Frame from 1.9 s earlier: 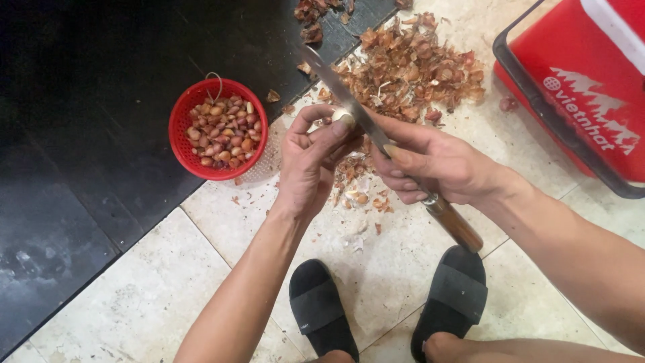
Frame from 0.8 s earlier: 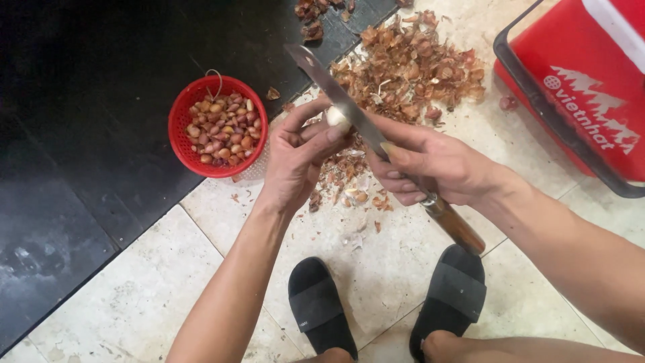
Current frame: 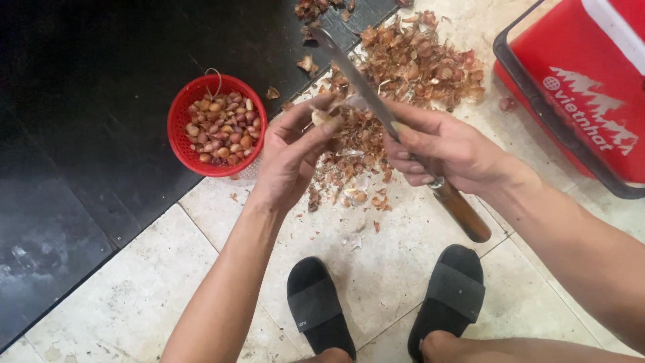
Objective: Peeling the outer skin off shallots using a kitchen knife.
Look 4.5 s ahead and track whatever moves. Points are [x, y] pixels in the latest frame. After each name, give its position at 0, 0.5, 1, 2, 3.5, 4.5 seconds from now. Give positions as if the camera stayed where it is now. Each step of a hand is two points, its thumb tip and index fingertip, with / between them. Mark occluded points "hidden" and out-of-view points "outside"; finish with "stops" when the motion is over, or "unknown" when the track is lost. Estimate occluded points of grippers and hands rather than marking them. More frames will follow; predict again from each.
kitchen knife with wooden handle: [397, 133] [389, 145] [397, 134] [386, 153] [427, 138] [405, 157]
plump pale garlic clove: [321, 118] [344, 125] [338, 122] [339, 108] hidden [241, 121]
left hand: [329, 127]/[328, 96] [348, 139]/[338, 118] [326, 121]/[336, 107] [323, 115]/[329, 106] [256, 114]/[256, 107] [346, 137]/[345, 124]
right hand: [406, 137]/[366, 105] [396, 141]/[356, 120] [406, 129]/[370, 119] [368, 170]/[350, 105] [393, 128]/[391, 92] [380, 159]/[386, 106]

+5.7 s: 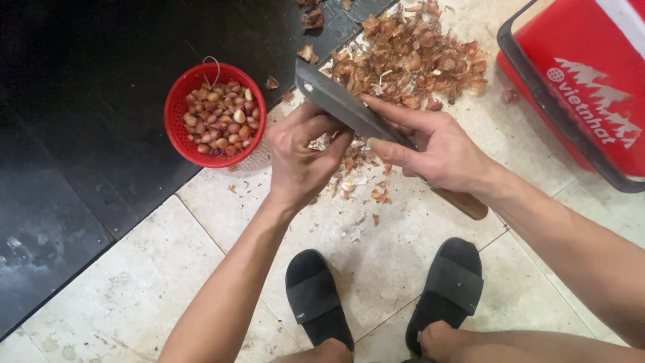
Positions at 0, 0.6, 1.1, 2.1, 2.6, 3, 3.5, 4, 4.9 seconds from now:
kitchen knife with wooden handle: [389, 138] [397, 141] [390, 144] [416, 113] [396, 144] [392, 143] [389, 143] [403, 118] [427, 136]
pale garlic clove: hidden [352, 109] [343, 117] [339, 119] [348, 119] [342, 120] [350, 118] [352, 131] [223, 106]
left hand: [346, 130]/[352, 120] [334, 112]/[348, 92] [346, 131]/[345, 93] [341, 130]/[339, 110] [341, 132]/[344, 111] [341, 136]/[354, 113] [332, 119]/[338, 99] [342, 140]/[342, 90] [339, 189]/[338, 190]
right hand: [378, 155]/[365, 101] [402, 141]/[366, 105] [395, 150]/[361, 111] [419, 116]/[387, 77] [403, 138]/[361, 117] [408, 141]/[365, 135] [404, 137]/[356, 114] [420, 119]/[384, 112] [404, 113]/[409, 93]

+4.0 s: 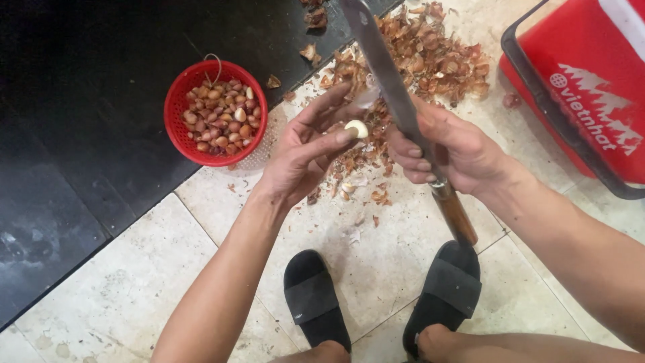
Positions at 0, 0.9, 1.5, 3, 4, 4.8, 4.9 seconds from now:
kitchen knife with wooden handle: [407, 117] [428, 136] [389, 160] [407, 141] [420, 136] [395, 149] [396, 147]
pale garlic clove: [357, 129] [225, 104] stops
left hand: [345, 138]/[346, 88] [339, 188]/[337, 189] [334, 134]/[344, 128] [352, 143]/[354, 115] [347, 133]/[346, 110] [354, 132]/[351, 105] [353, 131]/[350, 103]
right hand: [424, 118]/[388, 110] [406, 112]/[411, 93] [369, 172]/[360, 112] [410, 136]/[376, 106] [407, 116]/[387, 87] [404, 144]/[363, 110] [402, 142]/[361, 110]

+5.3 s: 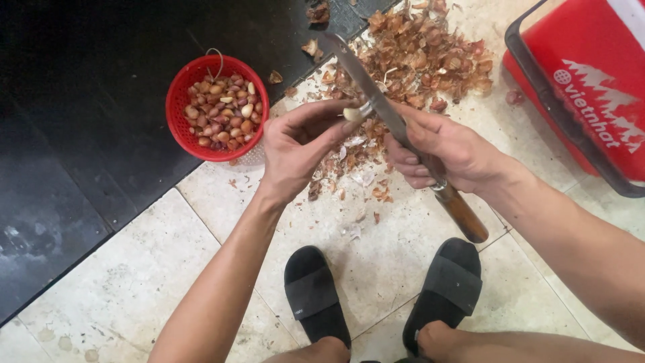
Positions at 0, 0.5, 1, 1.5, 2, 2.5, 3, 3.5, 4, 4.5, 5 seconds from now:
kitchen knife with wooden handle: [403, 136] [418, 117] [400, 146] [429, 137] [432, 145] [427, 146] [389, 156] [388, 146] [389, 141] [386, 136] [405, 139]
curved pale garlic clove: [352, 114] [322, 115] [344, 122] [229, 114] [238, 111] stops
small garlic clove: hidden hidden hidden hidden hidden [341, 179] hidden hidden hidden hidden [362, 104]
left hand: [346, 129]/[347, 103] [307, 115]/[327, 98] [328, 119]/[347, 111] [223, 108]/[220, 100] [332, 200]/[337, 190] [347, 185]/[348, 180] [348, 133]/[350, 116] [349, 131]/[351, 114] [350, 134]/[355, 116] [351, 124]/[359, 111] [358, 117]/[358, 103]
right hand: [415, 126]/[370, 105] [420, 103]/[389, 72] [388, 141]/[364, 104] [413, 110]/[398, 89] [407, 118]/[397, 97] [399, 118]/[399, 95] [365, 165]/[362, 104] [369, 159]/[364, 101] [372, 157]/[366, 100] [372, 149]/[364, 96] [399, 139]/[371, 95]

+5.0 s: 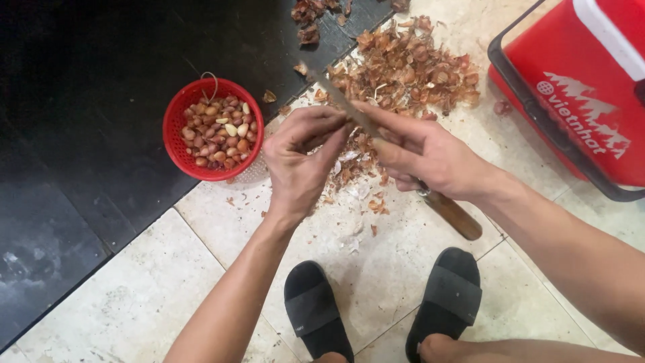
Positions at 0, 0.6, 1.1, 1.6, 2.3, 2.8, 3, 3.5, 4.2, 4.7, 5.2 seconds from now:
kitchen knife with wooden handle: [390, 151] [380, 145] [400, 131] [389, 149] [384, 152] [384, 151] [394, 125] [381, 153] [378, 152] [402, 122] [373, 154]
left hand: [344, 131]/[344, 118] [337, 136]/[344, 122] [339, 131]/[333, 111] [329, 126]/[331, 110] [328, 126]/[335, 114] [332, 124]/[344, 110] [340, 135]/[339, 110] [344, 131]/[341, 118] [338, 128]/[337, 120] [338, 135]/[335, 116] [338, 136]/[333, 108]
right hand: [383, 152]/[357, 109] [362, 165]/[353, 110] [413, 123]/[382, 125] [400, 147]/[355, 114] [402, 150]/[352, 127] [396, 149]/[355, 119] [414, 129]/[370, 100] [373, 163]/[352, 108] [371, 169]/[353, 111] [406, 134]/[382, 80] [364, 177]/[350, 109]

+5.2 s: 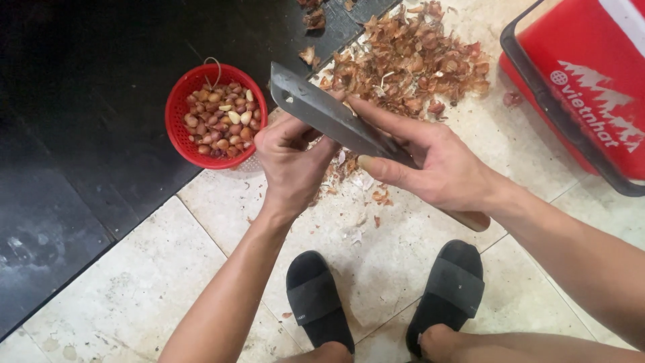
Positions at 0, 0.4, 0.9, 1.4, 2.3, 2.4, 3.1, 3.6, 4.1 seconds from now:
kitchen knife with wooden handle: [379, 147] [379, 145] [377, 144] [422, 117] [399, 152] [398, 151] [395, 147] [428, 126] [424, 147]
small garlic clove: hidden hidden hidden [339, 101] [352, 112] [351, 112] [357, 112] [276, 99] hidden
left hand: [343, 128]/[339, 98] [345, 125]/[341, 97] [345, 129]/[341, 97] [333, 119]/[330, 93] [350, 128]/[347, 105] [350, 129]/[345, 105] [354, 125]/[351, 106] [277, 106]/[270, 89] [328, 196]/[333, 193]
right hand: [369, 171]/[356, 100] [369, 172]/[356, 103] [365, 169]/[353, 106] [429, 109]/[396, 65] [396, 148]/[363, 100] [392, 150]/[360, 102] [398, 151]/[361, 102] [425, 100]/[402, 96] [400, 115]/[405, 114]

